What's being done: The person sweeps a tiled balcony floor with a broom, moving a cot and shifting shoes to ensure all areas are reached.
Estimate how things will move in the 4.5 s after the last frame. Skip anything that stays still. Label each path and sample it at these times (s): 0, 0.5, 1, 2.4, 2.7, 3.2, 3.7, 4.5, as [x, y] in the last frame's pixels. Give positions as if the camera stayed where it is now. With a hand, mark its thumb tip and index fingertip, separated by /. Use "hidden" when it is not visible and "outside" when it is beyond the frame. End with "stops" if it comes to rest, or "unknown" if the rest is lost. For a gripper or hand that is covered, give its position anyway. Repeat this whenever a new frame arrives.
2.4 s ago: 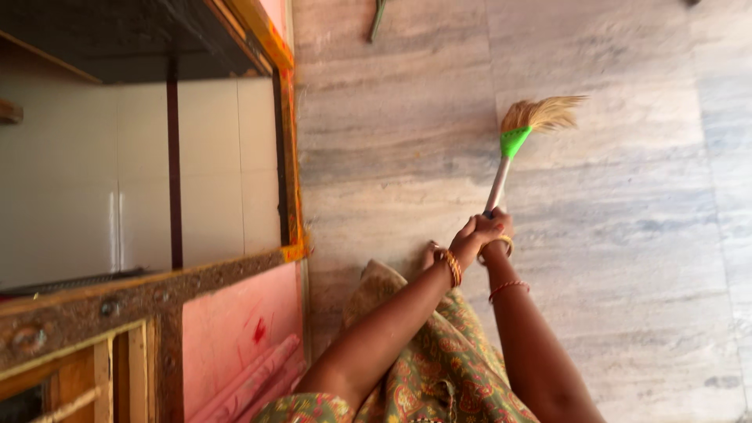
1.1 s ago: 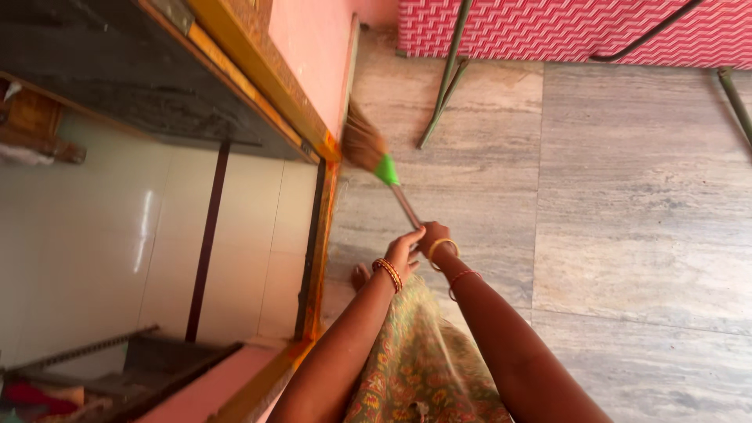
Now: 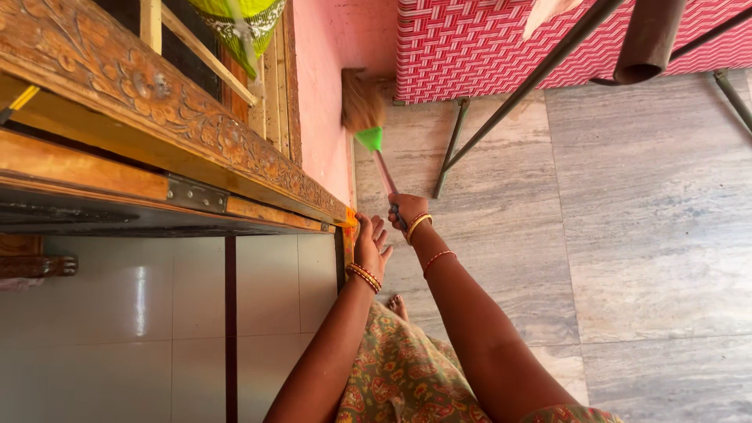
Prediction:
grass broom with green collar: [370, 139] [391, 155] [407, 176] [436, 295] [510, 329] [551, 276] [613, 210] [571, 148]
left hand: [359, 218]/[377, 218] [361, 224]/[377, 225] [408, 230]/[425, 242] [465, 346]/[462, 352] [566, 392]/[549, 392] [566, 374]/[558, 375] [622, 274]/[612, 278] [587, 183]/[590, 207]
right hand: [388, 195]/[386, 202] [384, 219]/[391, 214] [414, 235]/[410, 240] [464, 346]/[460, 351] [538, 382]/[533, 389] [533, 359]/[528, 355] [585, 274]/[580, 275] [564, 218]/[563, 221]

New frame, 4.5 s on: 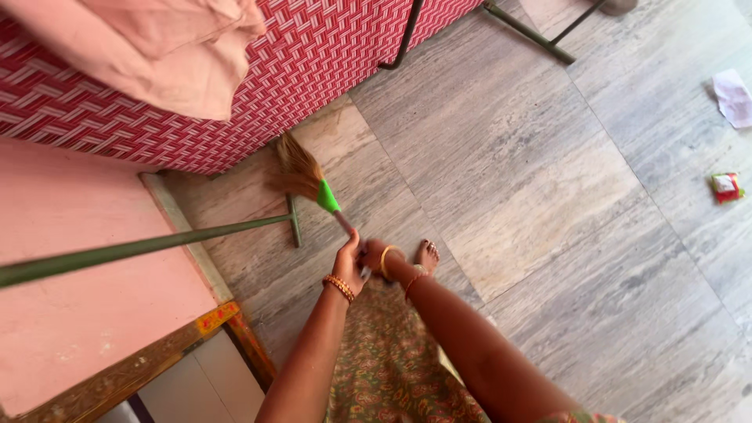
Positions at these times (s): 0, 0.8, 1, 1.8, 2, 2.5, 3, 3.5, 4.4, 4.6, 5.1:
grass broom with green collar: [328, 197] [539, 73] [548, 84] [595, 176] [577, 176] [426, 277] [681, 236] [562, 229] [740, 256] [625, 308] [580, 384]
left hand: [350, 230]/[368, 246] [526, 116]/[531, 136] [498, 139]/[500, 155] [524, 257]/[520, 264] [513, 263]/[508, 262] [485, 317]/[476, 316] [715, 330]/[692, 318] [613, 319]/[605, 310] [685, 339]/[704, 352] [583, 372]/[604, 376] [634, 422]/outside
right hand: [357, 262]/[362, 261] [516, 135]/[514, 140] [510, 153]/[506, 157] [565, 253]/[569, 254] [532, 259]/[539, 259] [477, 340]/[475, 338] [677, 323]/[671, 322] [603, 323]/[593, 315] [730, 381]/[729, 362] outside/[635, 402] outside

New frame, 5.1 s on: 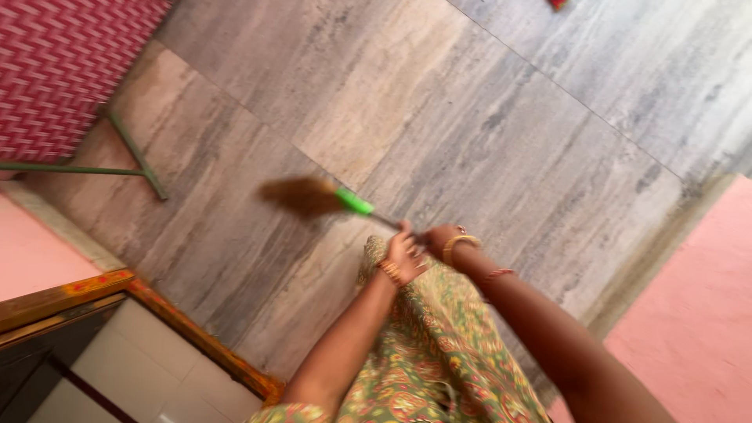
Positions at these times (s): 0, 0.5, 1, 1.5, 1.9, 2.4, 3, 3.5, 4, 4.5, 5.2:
grass broom with green collar: [354, 202] [511, 62] [435, 191] [546, 94] [507, 169] [601, 61] [386, 93] outside [226, 87] outside outside
left hand: [404, 217]/[419, 238] [506, 159]/[522, 176] [501, 215]/[501, 237] [580, 177]/[580, 190] [617, 205]/[614, 219] [630, 146]/[631, 150] [450, 113]/[458, 120] [471, 67]/[463, 71] [318, 93]/[325, 97] [467, 25]/[462, 33] outside
right hand: [427, 245]/[421, 246] [522, 174]/[524, 164] [521, 253]/[503, 241] [581, 215]/[577, 199] [615, 235]/[604, 231] [609, 191]/[614, 179] [467, 147]/[467, 132] [466, 99]/[466, 113] [326, 127]/[323, 121] [442, 60]/[445, 60] outside

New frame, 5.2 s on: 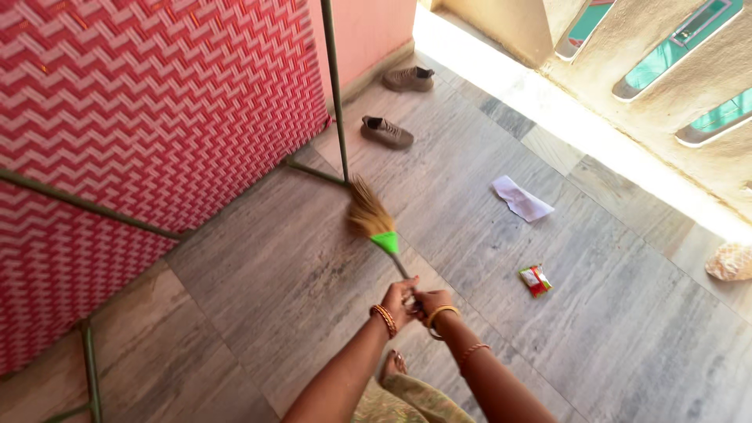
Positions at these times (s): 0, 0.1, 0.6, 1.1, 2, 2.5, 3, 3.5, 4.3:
grass broom with green collar: [385, 242] [409, 224] [393, 126] [422, 53] [371, 65] [411, 68] [488, 158] [533, 293] [485, 175]
red woven folding cot: [147, 141] [147, 141] [147, 141] [130, 60] [111, 94] [117, 84] [167, 143] [198, 205] [198, 205]
left hand: [417, 272]/[418, 279] [424, 260]/[429, 262] [397, 74]/[357, 37] outside outside outside [400, 57]/[396, 67] [497, 257]/[441, 280] [485, 128]/[484, 121]
right hand: [415, 288]/[415, 300] [434, 265]/[433, 273] [466, 78]/[452, 73] outside outside outside [444, 85]/[452, 83] [503, 212]/[510, 207] [447, 99]/[450, 85]

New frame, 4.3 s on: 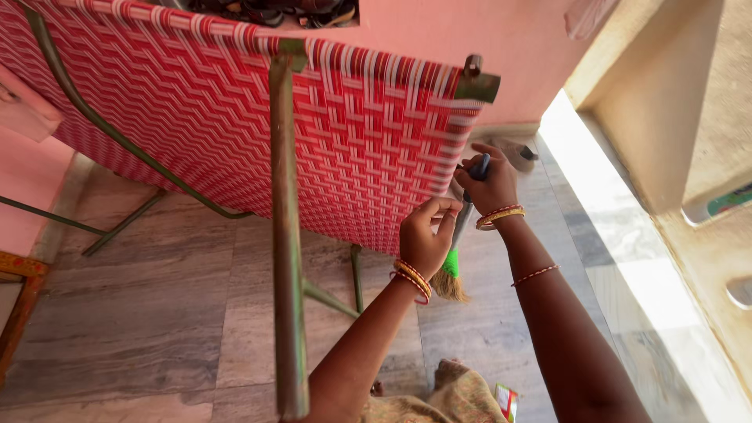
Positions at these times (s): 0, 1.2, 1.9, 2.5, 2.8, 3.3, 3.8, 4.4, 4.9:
grass broom with green collar: [451, 261] [464, 306] [432, 339] [445, 253] [441, 231] [430, 160] [416, 150] [410, 136] [483, 136]
red woven folding cot: [247, 135] [256, 186] [125, 292] stops
left hand: [453, 211]/[456, 205] [459, 161]/[465, 160] [477, 283]/[492, 263] [504, 210]/[497, 195] [511, 148]/[504, 141] [478, 67]/[483, 56] [457, 39]/[454, 30] [431, 14]/outside [453, 73]/[464, 37]
right hand: [455, 175]/[466, 165] [434, 228]/[434, 205] [417, 261]/[416, 247] [497, 194]/[500, 178] [535, 125]/[536, 114] [528, 121]/[532, 120] [506, 76]/[507, 77] [503, 58]/[506, 59] [484, 142]/[489, 144]

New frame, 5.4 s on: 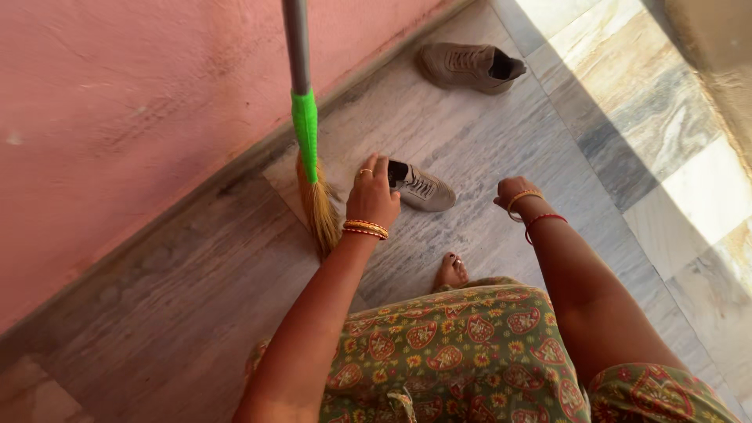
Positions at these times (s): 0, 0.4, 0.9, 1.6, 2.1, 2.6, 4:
grey-brown lace-up shoe: [419, 188] [420, 187] [415, 183] [307, 254] outside hidden hidden
grey-brown lace-up shoe: [470, 68] [477, 67] [477, 96] [454, 188] outside hidden hidden
left hand: [397, 192]/[384, 155] [392, 186]/[392, 178] [394, 183]/[390, 187] [321, 293]/[301, 265] outside unknown
right hand: [497, 201]/[506, 198] [484, 105]/[490, 90] [478, 128]/[478, 129] [459, 199]/[459, 193] outside unknown

